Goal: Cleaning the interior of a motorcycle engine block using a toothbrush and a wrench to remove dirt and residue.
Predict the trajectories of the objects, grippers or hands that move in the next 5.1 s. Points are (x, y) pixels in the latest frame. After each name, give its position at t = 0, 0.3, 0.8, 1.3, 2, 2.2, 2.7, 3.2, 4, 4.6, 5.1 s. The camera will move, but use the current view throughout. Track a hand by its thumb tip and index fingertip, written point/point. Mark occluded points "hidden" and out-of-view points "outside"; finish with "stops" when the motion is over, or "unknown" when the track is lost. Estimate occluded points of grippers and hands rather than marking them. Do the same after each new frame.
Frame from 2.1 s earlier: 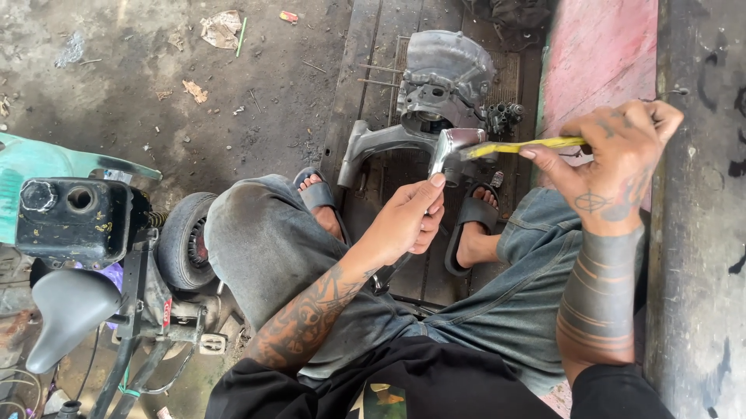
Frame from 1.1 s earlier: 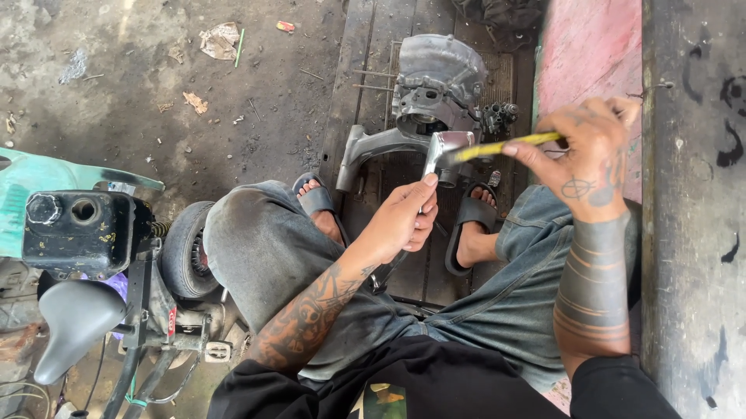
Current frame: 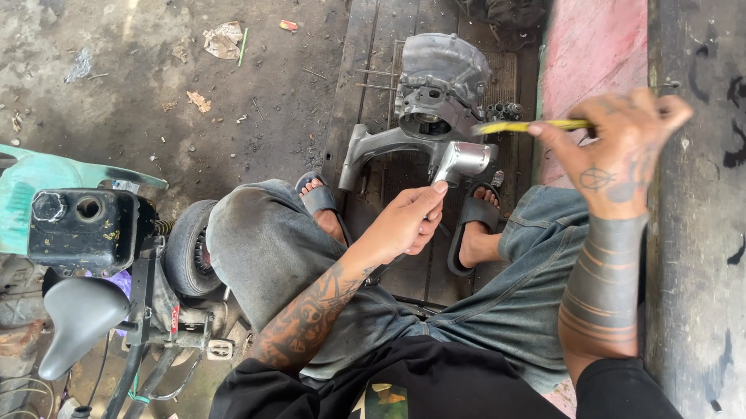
chrome kick-start lever: (443, 171) (454, 185) (457, 188) (443, 176) (444, 177) (441, 172) (438, 168) (435, 167) (431, 168) (436, 173) (435, 174)
yellow-handled brush: (534, 126) (533, 137) (531, 136) (524, 139) (511, 166) (531, 143) (510, 154) (504, 160) (501, 153) stops
left hand: (445, 181)/(429, 216) (453, 196)/(425, 228) (455, 198)/(427, 227) (443, 184)/(424, 218) (444, 184)/(425, 220) (442, 179)/(423, 214) (441, 175)/(424, 210) (439, 175)/(422, 210) (432, 175)/(420, 212) (438, 181)/(422, 217) (438, 183)/(422, 216)
right hand: (524, 126)/(566, 124) (535, 138)/(564, 135) (534, 134)/(565, 141) (525, 132)/(560, 142) (511, 164)/(539, 156) (525, 141)/(563, 137) (500, 156)/(542, 145) (500, 163)/(541, 152) (493, 157)/(535, 149) (490, 148)/(536, 150) (486, 150)/(533, 150)

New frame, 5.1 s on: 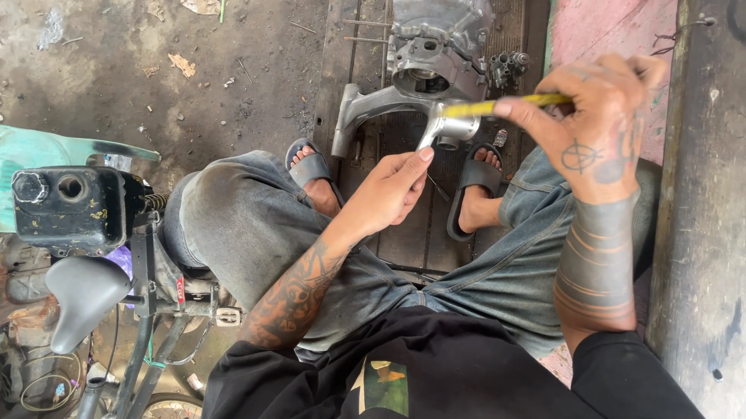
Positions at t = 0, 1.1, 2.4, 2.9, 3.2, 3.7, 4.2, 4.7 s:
chrome kick-start lever: (427, 139) (416, 143) (418, 139) (417, 137) (409, 125) (336, 121) (389, 103) (429, 170)
yellow-handled brush: (499, 106) (494, 123) (505, 120) (500, 120) (519, 78) (404, 137) (459, 105) (475, 138)
left hand: (430, 149)/(414, 186) (419, 154)/(410, 184) (421, 152)/(411, 183) (422, 151)/(408, 181) (417, 139)/(410, 170) (313, 103)/(342, 111) (380, 113)/(370, 95) (437, 184)/(412, 184)
right hand: (484, 108)/(539, 106) (469, 124)/(512, 116) (497, 123)/(551, 110) (482, 119)/(542, 105) (512, 85)/(563, 70) (373, 165)/(383, 167) (422, 134)/(441, 138) (472, 176)/(492, 168)

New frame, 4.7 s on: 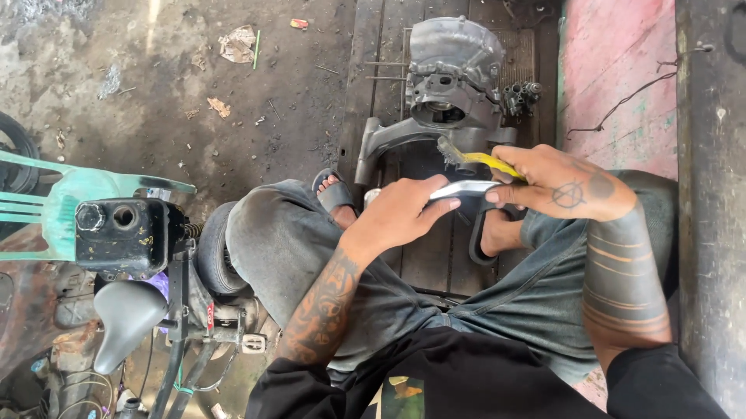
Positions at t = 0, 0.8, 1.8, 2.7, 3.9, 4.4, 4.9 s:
chrome kick-start lever: (448, 191) (387, 121) (381, 133) (438, 169) (403, 166) (400, 151) (340, 120)
yellow-handled brush: (490, 161) (539, 99) (526, 154) (543, 97) (515, 160) (482, 134) (531, 124)
left hand: (456, 203)/(433, 204) (373, 143)/(350, 174) (390, 145)/(367, 158) (424, 182)/(446, 187) (418, 169)/(420, 167) (409, 159)/(405, 159) (351, 122)/(351, 132)
right hand: (488, 195)/(507, 188) (568, 120)/(555, 94) (549, 161)/(535, 143) (524, 139)/(507, 102) (548, 177)/(541, 153) (501, 149)/(493, 127) (549, 142)/(544, 114)

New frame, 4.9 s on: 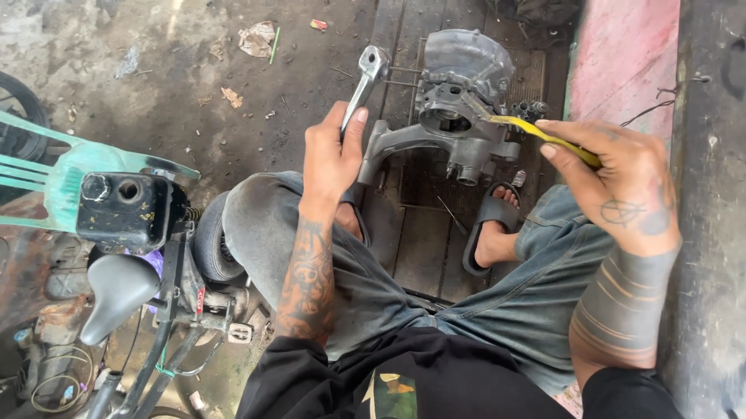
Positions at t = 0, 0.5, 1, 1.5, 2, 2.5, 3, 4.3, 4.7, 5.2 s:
chrome kick-start lever: (351, 111) (387, 136) (396, 140) (403, 146) (368, 110) (390, 132) (401, 145) (404, 133) (409, 132) (417, 129)
yellow-handled brush: (530, 129) (498, 137) (498, 138) (480, 128) (510, 139) (493, 135) (475, 127) (498, 147) (476, 147) (479, 149)
left hand: (361, 114)/(360, 124) (396, 142)/(386, 153) (407, 147)/(408, 144) (412, 153)/(405, 154) (378, 113)/(372, 121) (400, 137)/(393, 152) (409, 153)/(402, 157) (417, 140)/(409, 143) (419, 142)/(416, 139) (425, 143)/(421, 136)
right hand: (546, 147)/(544, 121) (517, 153)/(510, 130) (518, 155)/(511, 131) (496, 143)/(491, 124) (528, 158)/(522, 131) (508, 150)/(503, 127) (492, 142)/(486, 122) (521, 167)/(514, 137) (502, 168)/(497, 145) (508, 169)/(497, 146)

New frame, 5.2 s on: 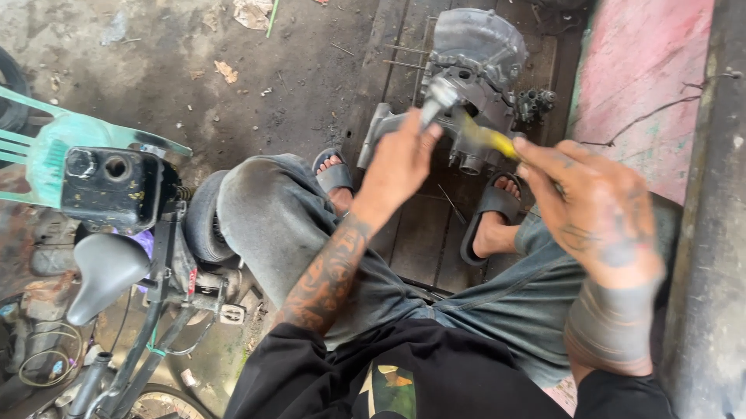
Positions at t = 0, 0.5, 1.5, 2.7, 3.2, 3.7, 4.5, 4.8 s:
chrome kick-start lever: (428, 115) (397, 104) (440, 125) (434, 129) (356, 87) (438, 151) (442, 146) (443, 143)
yellow-handled brush: (497, 141) (486, 135) (508, 133) (492, 129) (550, 130) (513, 109) (526, 106) (520, 110)
left hand: (435, 131)/(430, 123) (409, 113)/(402, 119) (445, 135)/(434, 132) (442, 143)/(431, 139) (376, 83)/(370, 107) (447, 164)/(437, 186) (446, 155)/(441, 179) (447, 154)/(441, 181)
right hand: (526, 164)/(517, 139) (521, 165)/(508, 137) (529, 159)/(514, 129) (515, 154)/(504, 127) (573, 155)/(565, 121) (532, 122)/(518, 105) (554, 115)/(552, 91) (543, 123)/(548, 96)

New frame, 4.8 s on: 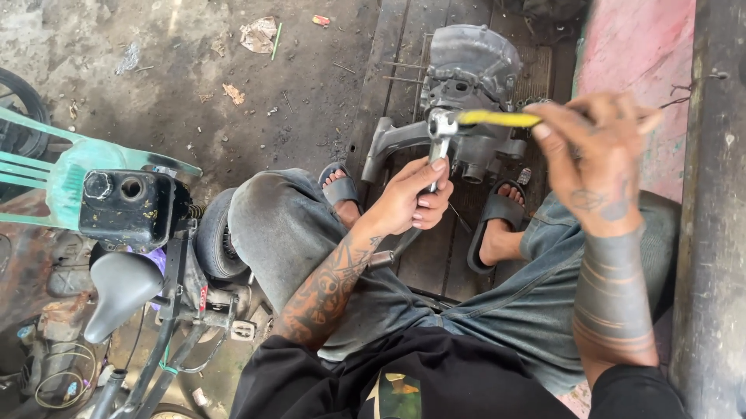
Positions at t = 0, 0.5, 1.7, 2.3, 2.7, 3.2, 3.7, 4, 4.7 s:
chrome kick-start lever: (438, 152) (437, 158) (421, 197) (417, 195) (424, 199) stops
yellow-handled brush: (511, 119) (507, 124) (492, 132) (516, 122) (498, 135) (495, 137) (497, 135) (506, 129) (499, 135)
left hand: (442, 162)/(438, 188) (449, 167)/(435, 186) (439, 163)/(449, 161) (440, 167)/(451, 170) (446, 177)/(455, 181) (450, 170)/(444, 177) stops
right hand: (533, 130)/(536, 104) (531, 132)/(530, 107) (513, 136)/(513, 118) (544, 124)/(543, 107) (518, 136)/(516, 118) (513, 137)/(514, 122) (515, 134)/(518, 118) (528, 127)/(524, 114) (521, 130)/(515, 115)

